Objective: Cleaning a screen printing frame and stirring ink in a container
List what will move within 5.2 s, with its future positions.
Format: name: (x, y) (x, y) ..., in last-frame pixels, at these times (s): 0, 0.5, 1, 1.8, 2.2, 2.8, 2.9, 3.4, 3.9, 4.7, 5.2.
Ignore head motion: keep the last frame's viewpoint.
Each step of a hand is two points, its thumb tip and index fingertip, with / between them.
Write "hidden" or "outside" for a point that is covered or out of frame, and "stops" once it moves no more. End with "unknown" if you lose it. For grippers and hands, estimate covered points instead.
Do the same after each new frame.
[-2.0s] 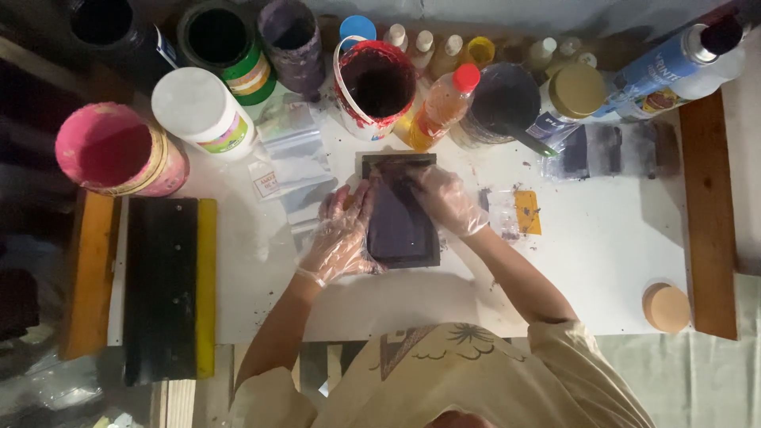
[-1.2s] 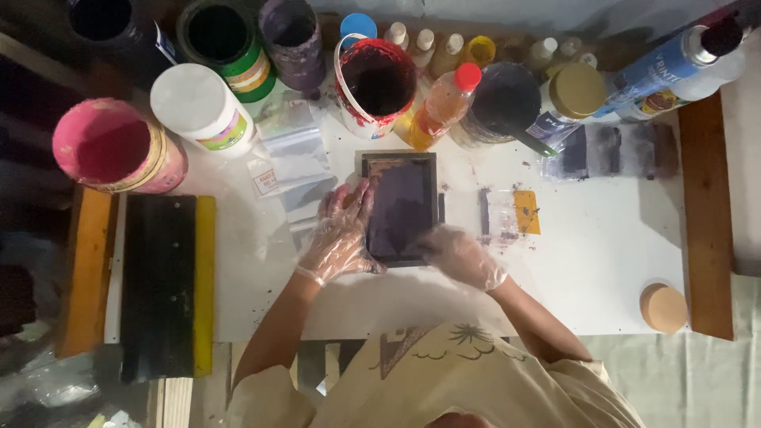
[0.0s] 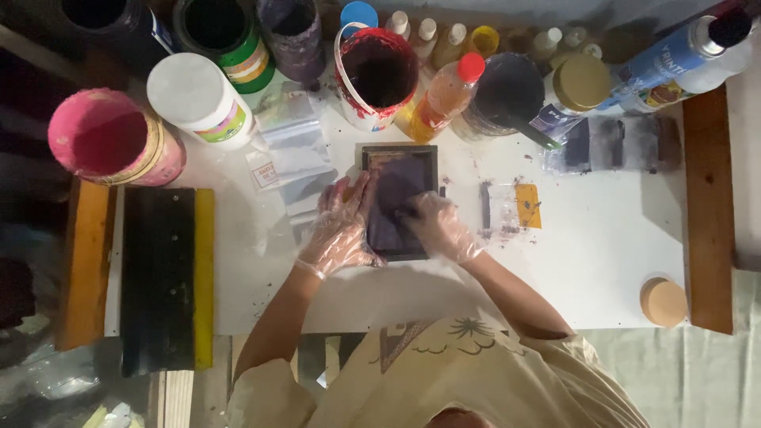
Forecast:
small ink-stained squeegee: (402, 214) (411, 211) (407, 195) (402, 178) (411, 235) (406, 192) (405, 182) (409, 181) (404, 180) (407, 195) (419, 169)
left hand: (367, 215)/(381, 177) (367, 214)/(381, 177) (362, 206)/(381, 180) (369, 228)/(379, 181) (363, 216)/(381, 182) (371, 248)/(376, 183) (369, 242)/(378, 184) (372, 237)/(380, 184) (369, 230)/(379, 184) (369, 226)/(381, 183) (374, 255)/(378, 184)
right hand: (401, 219)/(411, 211) (409, 222)/(412, 210) (414, 206)/(411, 191) (411, 188)/(416, 183) (418, 243)/(416, 237) (410, 197)/(410, 189) (410, 188)/(412, 176) (404, 188)/(417, 182) (404, 184)/(410, 174) (417, 196)/(418, 191) (414, 174)/(427, 168)

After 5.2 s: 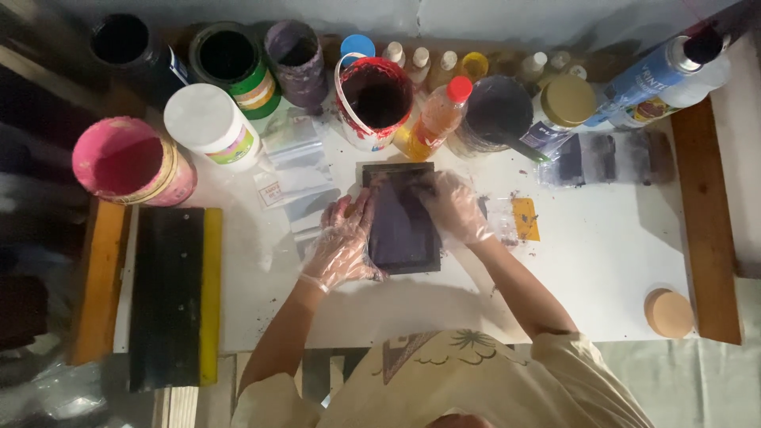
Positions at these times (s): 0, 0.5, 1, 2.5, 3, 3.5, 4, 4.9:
small ink-stained squeegee: (416, 185) (418, 252) (414, 260) stops
left hand: (374, 269)/(376, 200) (382, 276)/(373, 197) (380, 230)/(361, 203) (378, 221)/(352, 219) (380, 224)/(356, 224) (373, 221)/(356, 224) (372, 218)/(357, 223) (361, 214)/(346, 217)
right hand: (411, 189)/(423, 183) (419, 260)/(417, 248) (413, 278)/(414, 260) (530, 205)/(530, 190) (535, 204)/(537, 189) (526, 201)/(530, 185) (526, 205)/(527, 191) (524, 209)/(529, 192)

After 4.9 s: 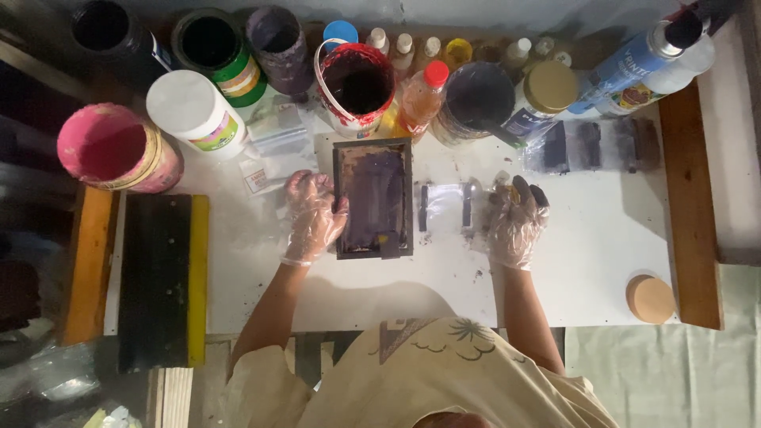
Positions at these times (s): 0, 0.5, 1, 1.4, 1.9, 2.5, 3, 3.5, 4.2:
small wooden screen printing frame: (373, 199) (345, 202) (326, 199) (266, 254) (182, 312) (186, 295) (210, 285) (197, 282) (197, 282)
left hand: (345, 202)/(331, 205) (315, 201)/(298, 202) (293, 199)/(272, 208) (232, 262)/(210, 270) (145, 306)/(126, 322) (150, 287)/(122, 292) (173, 258)/(147, 258) (382, 175)/(375, 164) (366, 183)/(359, 174)
right hand: (506, 197)/(511, 180) (526, 189)/(522, 178) (458, 216)/(457, 211) (320, 294)/(316, 274) (239, 343)/(232, 344) (225, 342)/(227, 341) (388, 261)/(378, 259) (555, 172)/(542, 171) (532, 173)/(530, 171)

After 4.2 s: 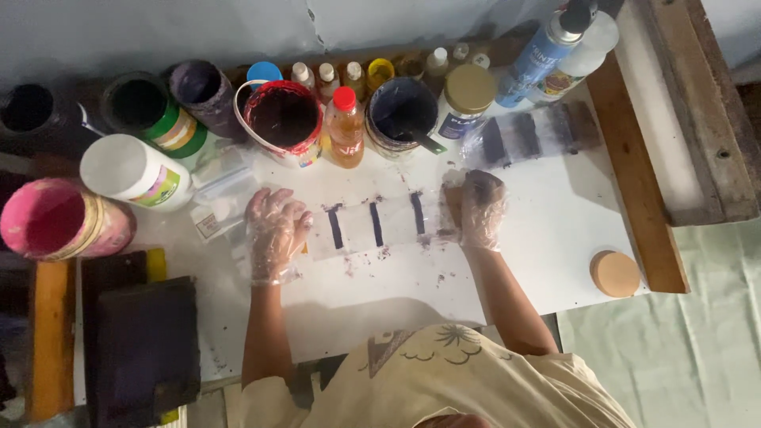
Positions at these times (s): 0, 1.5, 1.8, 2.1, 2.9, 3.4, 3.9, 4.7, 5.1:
clear plastic bag strip with dark stripes: (376, 224) (375, 224) (376, 224) (375, 225) (374, 226) (380, 216) (406, 212) (528, 151) (530, 132)
left hand: (309, 217)/(300, 210) (315, 224)/(307, 212) (313, 225)/(304, 216) (311, 227)/(301, 219) (310, 227)/(302, 227) (313, 221)/(310, 216) (352, 220)/(346, 214) (477, 160)/(472, 155) (478, 135)/(481, 122)
right hand: (469, 179)/(468, 177) (437, 195)/(444, 185) (431, 198)/(446, 184) (434, 197)/(443, 189) (438, 198)/(442, 192) (440, 198)/(438, 194) (482, 187)/(483, 186) (597, 124)/(605, 124) (585, 111)/(596, 105)

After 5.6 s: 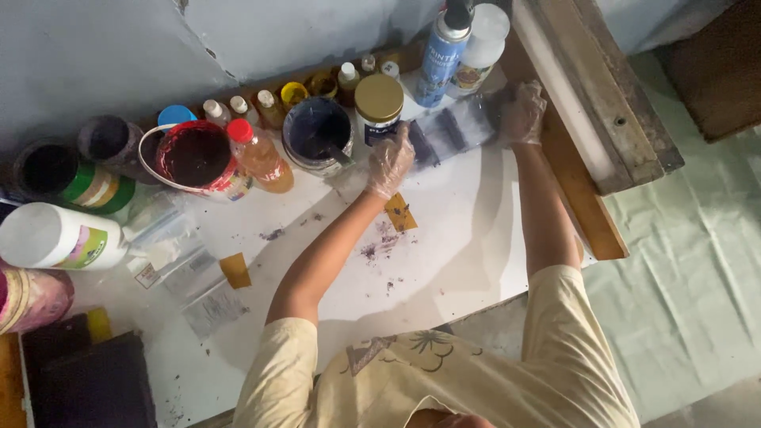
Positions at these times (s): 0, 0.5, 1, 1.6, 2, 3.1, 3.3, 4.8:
tub of dark purple ink: (317, 133) (317, 133) (317, 133) (317, 133) (317, 133) (336, 162) (329, 167) (327, 172)
green-handled stirring spatula: (339, 156) (339, 156) (339, 156) (339, 156) (352, 160) (350, 183) (343, 186) (343, 178)
left hand: (404, 136)/(406, 122) (411, 135)/(409, 121) (409, 274)/(411, 274) (42, 389)/(46, 372) (308, 199)/(309, 189) (314, 182)/(309, 180) (305, 188)/(303, 187) (301, 187)/(295, 176)
right hand: (516, 96)/(515, 94) (525, 79)/(529, 73) (491, 136)/(501, 120) (376, 173)/(387, 152) (337, 166)/(355, 136) (347, 178)/(347, 176) (336, 181)/(346, 176) (342, 182)/(344, 173)

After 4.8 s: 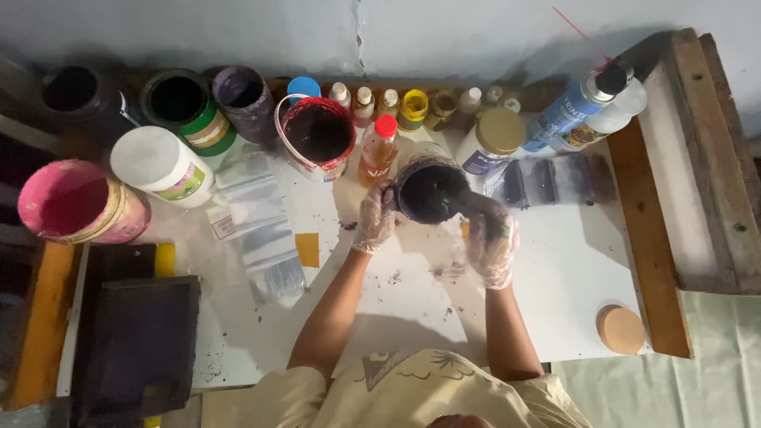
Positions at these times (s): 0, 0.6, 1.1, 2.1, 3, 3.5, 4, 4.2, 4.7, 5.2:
green-handled stirring spatula: (464, 203) (450, 202) (449, 207) (460, 205) (447, 206) (460, 204) (463, 200) (452, 203) (445, 203) (440, 212)
right hand: (462, 207)/(466, 200) (462, 214)/(461, 201) (448, 211)/(444, 208) (451, 208)/(448, 203) (438, 218)/(442, 213) (488, 208)/(471, 202) (465, 201)/(462, 197) (448, 214)/(446, 209) (439, 228)/(438, 216) (430, 242)/(423, 233)

